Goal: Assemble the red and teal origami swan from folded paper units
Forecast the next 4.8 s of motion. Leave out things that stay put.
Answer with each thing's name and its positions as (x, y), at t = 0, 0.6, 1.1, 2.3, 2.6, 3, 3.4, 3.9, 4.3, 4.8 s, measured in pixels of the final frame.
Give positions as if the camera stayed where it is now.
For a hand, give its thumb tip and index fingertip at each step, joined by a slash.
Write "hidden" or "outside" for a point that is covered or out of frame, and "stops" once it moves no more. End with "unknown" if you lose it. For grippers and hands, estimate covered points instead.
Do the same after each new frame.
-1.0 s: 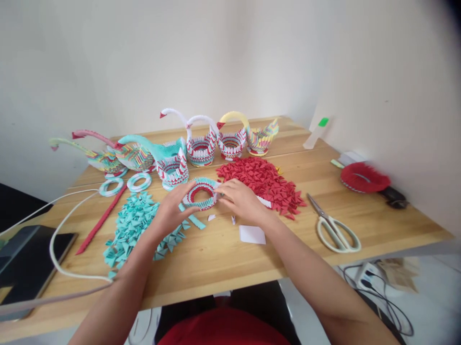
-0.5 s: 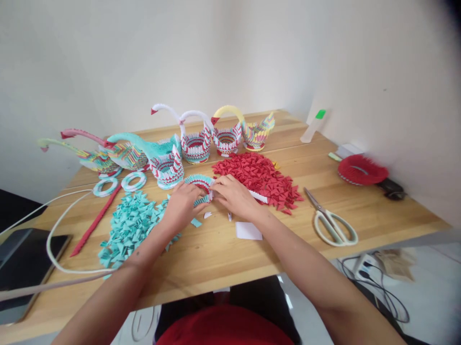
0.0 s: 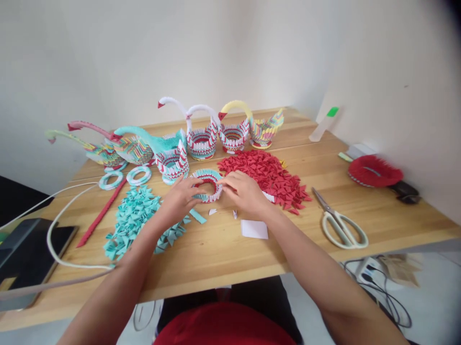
teal and white folded paper unit: hidden hidden hidden hidden hidden hidden (215, 182) (226, 210) hidden hidden
left hand: (201, 198)/(207, 195) (205, 201)/(205, 195) (203, 201)/(207, 193) (203, 201)/(206, 195) (203, 201)/(206, 195) (203, 201)/(208, 194) (205, 200)/(208, 198) (205, 200)/(207, 197) (207, 202)/(209, 195) (212, 201)/(213, 193)
right hand: (224, 186)/(217, 186) (222, 188)/(216, 186) (208, 201)/(203, 194) (208, 198)/(198, 195) (208, 198)/(198, 194) (209, 197)/(197, 192) (222, 185)/(213, 176) (231, 201)/(225, 198) (218, 197)/(203, 190) (216, 196)/(196, 185)

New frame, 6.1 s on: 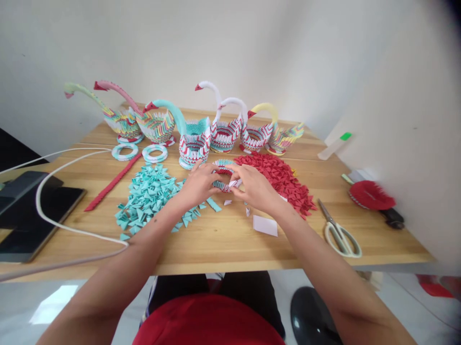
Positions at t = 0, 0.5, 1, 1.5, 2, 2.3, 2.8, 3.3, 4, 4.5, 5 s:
teal and white folded paper unit: hidden hidden hidden hidden (246, 201) (246, 201) (246, 201) (246, 201) (246, 201) (247, 202) (241, 190)
right hand: (235, 185)/(223, 168) (229, 186)/(219, 167) (229, 186)/(218, 168) (229, 185)/(215, 167) (229, 183)/(223, 181) (226, 183)/(228, 186) (227, 185)/(228, 186) (255, 185)/(249, 185) (248, 200)/(240, 198) (247, 203)/(243, 202) (246, 192)/(239, 190)

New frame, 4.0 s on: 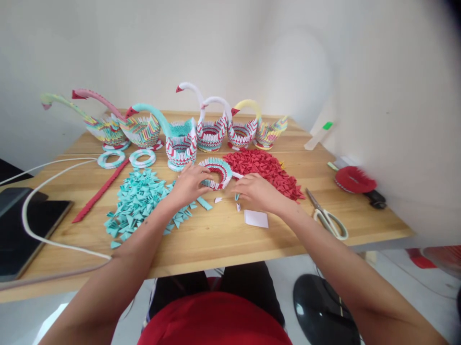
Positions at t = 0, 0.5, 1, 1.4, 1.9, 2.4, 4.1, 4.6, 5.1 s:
teal and white folded paper unit: (236, 196) (238, 198) (230, 187) (224, 186) (219, 196) stops
right hand: (238, 195)/(230, 195) (237, 198)/(233, 198) (234, 188)/(228, 187) (228, 183)/(224, 186) (232, 191)/(229, 196) (237, 205)/(238, 201) unknown

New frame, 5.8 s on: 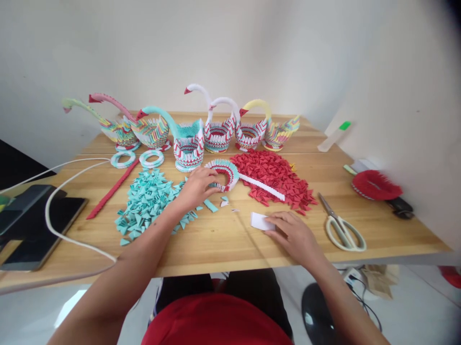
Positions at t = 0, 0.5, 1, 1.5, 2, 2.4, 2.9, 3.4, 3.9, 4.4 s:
white folded paper unit: hidden hidden hidden hidden hidden (232, 179) (236, 199) stops
right hand: (268, 229)/(265, 220) (264, 217)/(258, 208) (222, 186)/(214, 175) (220, 186)/(208, 173) (220, 186)/(207, 174) (236, 183)/(227, 171) (241, 199)/(235, 193) (232, 185)/(223, 175) (238, 198)/(236, 198) (238, 202)/(233, 199)

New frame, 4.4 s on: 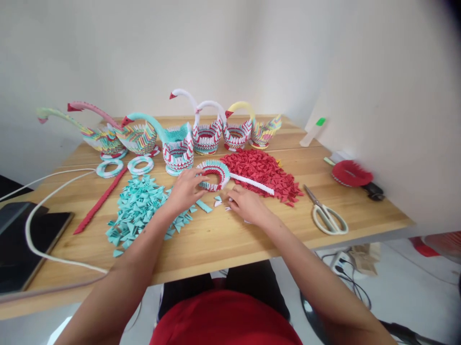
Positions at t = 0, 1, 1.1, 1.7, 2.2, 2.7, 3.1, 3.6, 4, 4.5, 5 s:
white folded paper unit: (230, 199) (233, 175) (235, 172) (235, 173) (237, 172) hidden hidden hidden hidden hidden hidden
left hand: (206, 190)/(211, 180) (201, 187)/(209, 181) (201, 187)/(210, 181) (208, 189)/(212, 182) (211, 189)/(212, 182) (205, 187)/(210, 185) (194, 180)/(204, 175) (191, 177)/(200, 174) (198, 184)/(204, 175) (203, 189)/(204, 184) (210, 191)/(211, 186)
right hand: (231, 200)/(226, 198) (230, 180)/(226, 177) (232, 176)/(229, 173) (236, 175)/(235, 171) (239, 173)/(236, 173) (235, 181)/(226, 173) (235, 182)/(225, 178) (234, 183)/(224, 179) (232, 182)/(224, 179) (232, 199)/(228, 201) (216, 190)/(211, 188)

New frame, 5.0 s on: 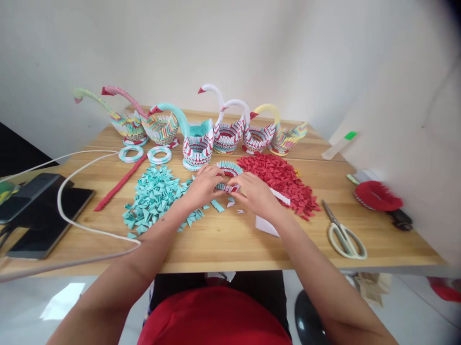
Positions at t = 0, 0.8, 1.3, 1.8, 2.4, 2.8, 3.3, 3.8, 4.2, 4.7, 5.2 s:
white folded paper unit: hidden hidden hidden hidden (251, 196) (247, 203) (245, 195) (229, 189) (228, 189) hidden hidden
right hand: (233, 191)/(228, 187) (229, 189)/(223, 184) (229, 189)/(222, 183) (229, 188)/(222, 184) (252, 196)/(248, 195) (250, 203)/(249, 204) (247, 195)/(244, 196) (233, 186)/(231, 188) (229, 185)/(232, 190) (224, 185)/(230, 185) (226, 189)/(228, 189)

